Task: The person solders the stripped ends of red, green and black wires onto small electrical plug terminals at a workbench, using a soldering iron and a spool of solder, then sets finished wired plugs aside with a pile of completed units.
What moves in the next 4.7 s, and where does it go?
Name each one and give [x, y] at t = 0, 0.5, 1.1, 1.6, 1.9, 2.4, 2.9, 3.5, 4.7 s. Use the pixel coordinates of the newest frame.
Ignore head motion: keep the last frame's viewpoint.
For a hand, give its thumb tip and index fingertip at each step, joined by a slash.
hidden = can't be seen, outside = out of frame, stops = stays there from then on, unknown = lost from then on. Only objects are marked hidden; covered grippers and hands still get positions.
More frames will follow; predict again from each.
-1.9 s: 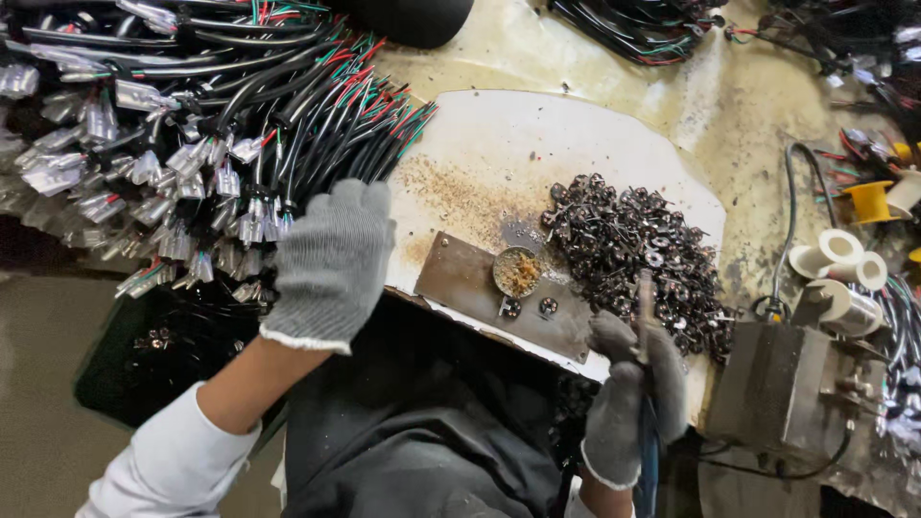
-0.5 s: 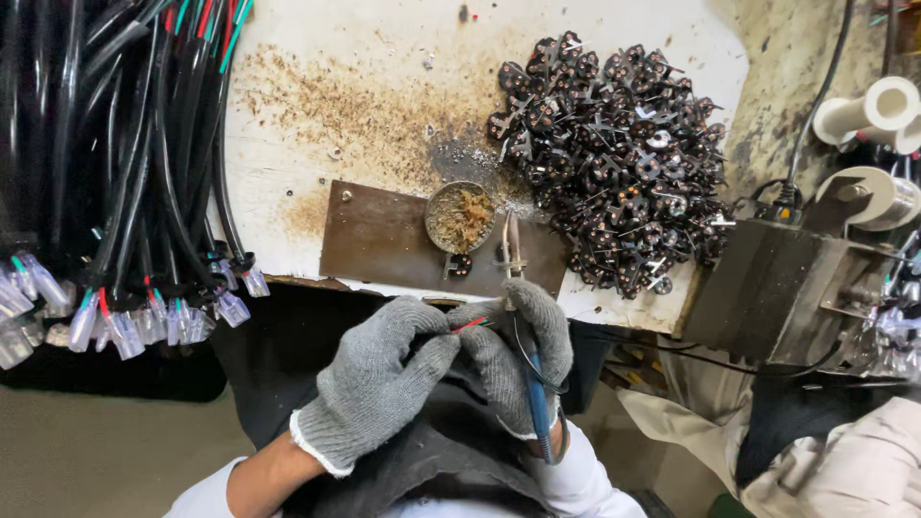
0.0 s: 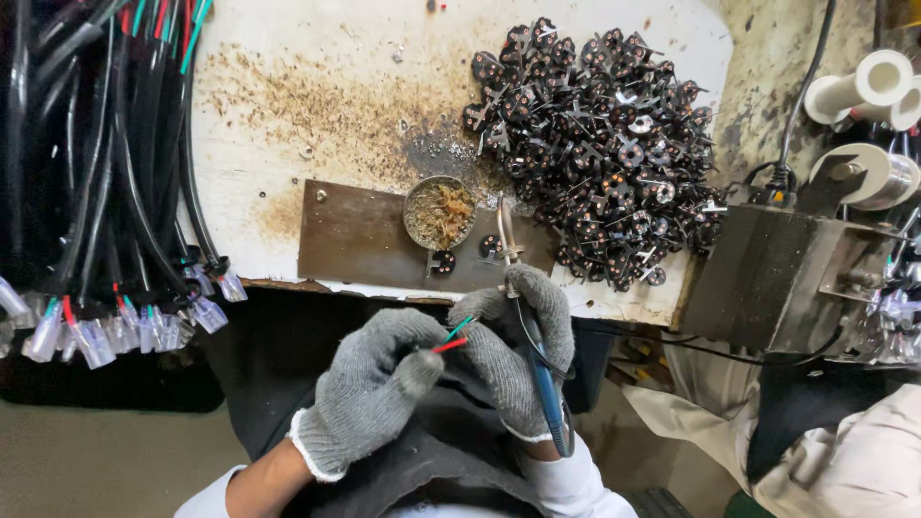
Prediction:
soldering iron with blue handle: [530, 334] [530, 342] [564, 316] [525, 315] [524, 317] [518, 323] [535, 349] [516, 375] [519, 374]
black cable with colored wires: [439, 344] [434, 377] [443, 330] [419, 277] [374, 276] [402, 301] [424, 286] [417, 304] [416, 307]
left hand: [438, 357]/[437, 340] [442, 349]/[442, 347] [442, 326]/[432, 317] [439, 269]/[425, 255] [398, 266]/[387, 263] [425, 296]/[411, 281] [432, 296]/[419, 274] [438, 304]/[421, 287] [435, 303]/[421, 293]
right hand: [467, 332]/[515, 275] [461, 353]/[516, 287] [502, 303]/[564, 271] [477, 296]/[502, 279] [474, 289]/[488, 278] [493, 302]/[501, 276] [492, 338]/[496, 315] [479, 370]/[492, 331] [475, 369]/[482, 335]

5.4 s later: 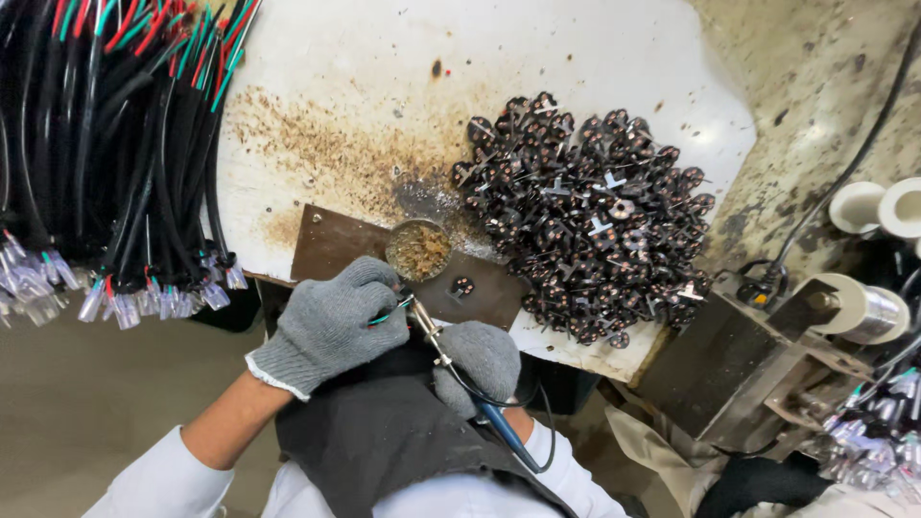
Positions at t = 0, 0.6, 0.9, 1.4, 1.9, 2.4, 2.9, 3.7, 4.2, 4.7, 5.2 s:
soldering iron with blue handle: [468, 386] [500, 378] [544, 383] [485, 364] [401, 369] [488, 360] [498, 382] [484, 357] [466, 355] [444, 345] [429, 352]
black cable with colored wires: [386, 315] [393, 313] [396, 318] [384, 324] [301, 326] [340, 341] [402, 343] [379, 327] [384, 317] [400, 308] [393, 305]
round black plug terminal: [404, 296] [404, 296] [403, 300] [398, 303] [318, 298] [367, 302] [411, 316] [405, 312] [402, 310] [411, 318] [411, 323]
left hand: [405, 319]/[389, 310] [412, 310]/[392, 305] [408, 312]/[393, 308] [403, 322]/[386, 314] [319, 314]/[306, 309] [367, 338]/[353, 308] [405, 359]/[398, 337] [403, 325]/[393, 316] [396, 311]/[383, 308] [391, 317]/[387, 309] [385, 314]/[388, 310]
right hand: [429, 364]/[435, 340] [475, 346]/[476, 330] [529, 360]/[553, 350] [478, 321]/[500, 308] [404, 320]/[401, 311] [464, 328]/[495, 315] [467, 357]/[483, 348] [457, 328]/[495, 316] [436, 325]/[455, 324] [409, 315]/[431, 308] [403, 327]/[423, 321]

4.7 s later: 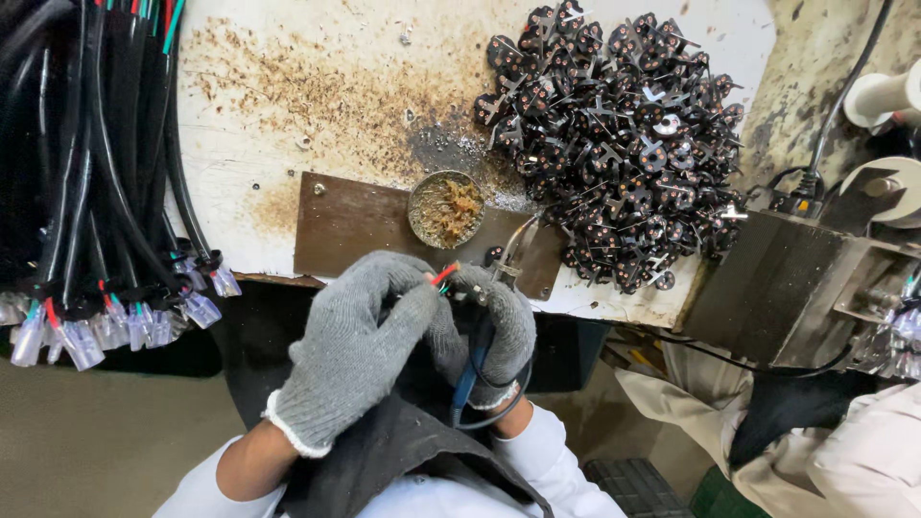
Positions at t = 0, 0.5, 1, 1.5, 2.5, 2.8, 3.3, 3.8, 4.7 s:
soldering iron with blue handle: [485, 319] [476, 327] [483, 321] [481, 322] [512, 374] [549, 357] [539, 361] [533, 357] [576, 315]
black cable with colored wires: [436, 281] [426, 279] [412, 300] [415, 301] [422, 300] [421, 300] [426, 299] [434, 283] [433, 285]
round black plug terminal: [450, 289] [455, 294] [433, 284] [434, 285] [432, 282] stops
right hand: [435, 294]/[464, 279] [435, 308]/[467, 289] [450, 291]/[463, 284] [459, 293]/[470, 276] [477, 362]/[486, 330] [490, 340]/[497, 324] [484, 365]/[489, 337] [490, 347]/[494, 328] [576, 293]/[596, 270]

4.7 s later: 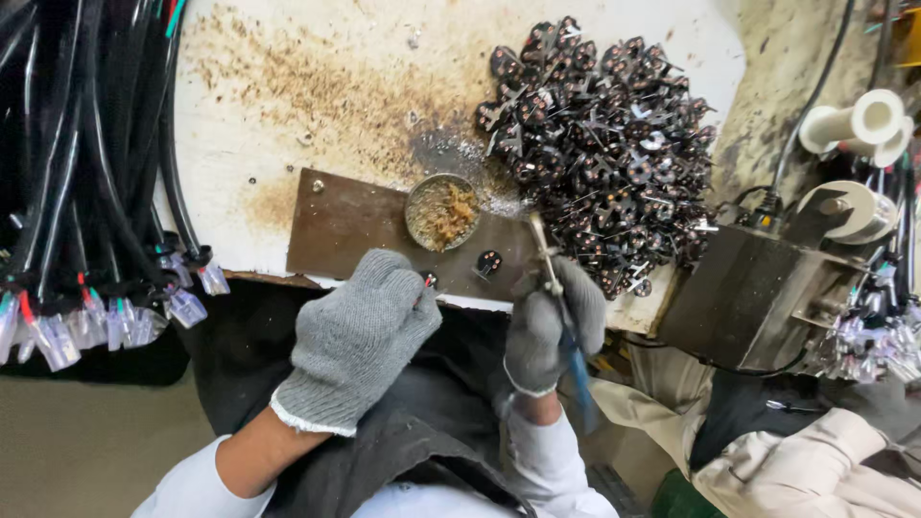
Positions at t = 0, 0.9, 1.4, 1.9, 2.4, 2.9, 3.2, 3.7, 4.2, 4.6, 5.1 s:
soldering iron with blue handle: [564, 319] [519, 296] [499, 345] [517, 319] [521, 313] [552, 278] [552, 312] [523, 311] [496, 330] [492, 325] [511, 332]
black cable with colored wires: [426, 288] [359, 275] [369, 265] [363, 274] [359, 274] [359, 274] [385, 294] [389, 292] [388, 290] [318, 401] outside
round black plug terminal: [429, 279] [371, 256] [378, 253] [376, 253] [377, 254] [377, 252] [400, 276] [404, 272] [403, 270] [380, 314] hidden
round black plug terminal: [488, 262] [488, 243] [490, 251] [492, 259] [494, 268] [442, 269] stops
round black plug terminal: hidden hidden hidden hidden hidden hidden [504, 265] [504, 265] [482, 270] hidden hidden
left hand: [428, 294]/[413, 292] [371, 273]/[357, 266] [377, 271]/[363, 264] [377, 271]/[363, 265] [378, 271]/[362, 260] [379, 273]/[363, 261] [401, 297]/[386, 282] [406, 294]/[392, 281] [404, 291]/[389, 285] [317, 389]/[331, 354] outside
right hand: [565, 298]/[584, 277] [501, 263]/[524, 237] [463, 292]/[481, 277] [474, 280]/[483, 270] [492, 277]/[518, 255] [548, 236]/[564, 212] [540, 268]/[552, 257] [486, 272]/[519, 257] [484, 292]/[484, 277] [471, 297]/[477, 284] [486, 280]/[495, 270]

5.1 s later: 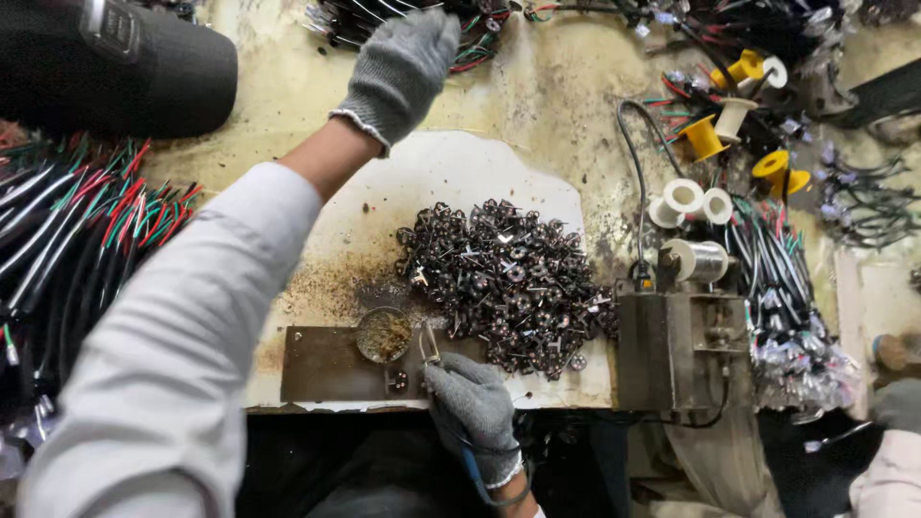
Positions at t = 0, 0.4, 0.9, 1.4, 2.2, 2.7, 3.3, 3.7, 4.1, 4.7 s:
soldering iron with blue handle: [453, 417] [444, 392] [433, 364] [448, 390] [474, 404] [465, 447] [525, 399] [464, 455] [465, 420] [492, 401]
black cable with colored wires: hidden hidden hidden hidden [183, 279] [416, 452] [407, 435] [393, 435] [405, 466] [301, 431]
left hand: [447, 67]/[451, 51] [574, 384]/[544, 385] [564, 462]/[534, 464] [359, 343]/[343, 369] [191, 328]/[178, 312] [397, 481]/[398, 455] [407, 449]/[405, 438] [391, 433]/[391, 423] [407, 459]/[408, 449] [317, 416]/[310, 406]
right hand: [427, 381]/[425, 368] [430, 381]/[432, 359] [433, 399]/[442, 370] [431, 385]/[449, 348] [450, 385]/[449, 371] [440, 444]/[459, 406] [470, 415]/[504, 376] [415, 461]/[440, 411] [424, 447]/[457, 385] [453, 400]/[482, 363]

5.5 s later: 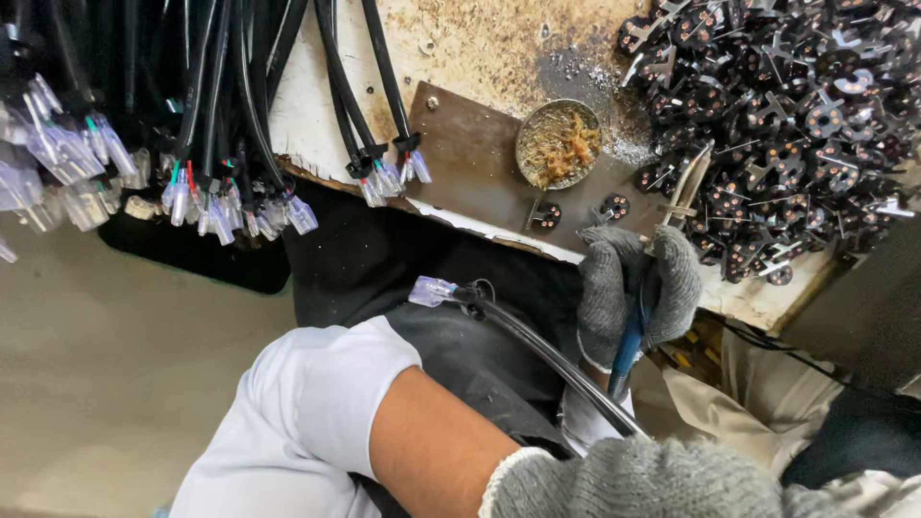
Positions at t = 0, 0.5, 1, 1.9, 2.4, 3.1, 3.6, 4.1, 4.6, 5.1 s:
soldering iron with blue handle: [648, 281] [646, 289] [648, 286] [623, 293] [640, 340] [604, 345] [636, 340] [624, 349] [620, 341] [729, 341]
black cable with colored wires: [554, 360] [568, 366] [564, 360] [473, 245] [495, 252] [528, 240] [530, 241] [531, 240] [531, 238] [505, 251]
left hand: [719, 439]/[719, 428] [723, 442]/[723, 430] [720, 441]/[719, 426] [502, 223]/[495, 219] [524, 243]/[519, 227] [524, 245]/[520, 230] [528, 252]/[520, 237] [528, 261]/[518, 243] [526, 258]/[516, 242] [527, 252]/[516, 238]
right hand: [592, 263]/[643, 254] [592, 268]/[642, 262] [578, 265]/[622, 260] [576, 251]/[604, 241] [598, 310]/[606, 284] [569, 326]/[587, 299] [574, 323]/[587, 300] [565, 331]/[578, 308] [573, 318]/[584, 297] [695, 275]/[696, 278]

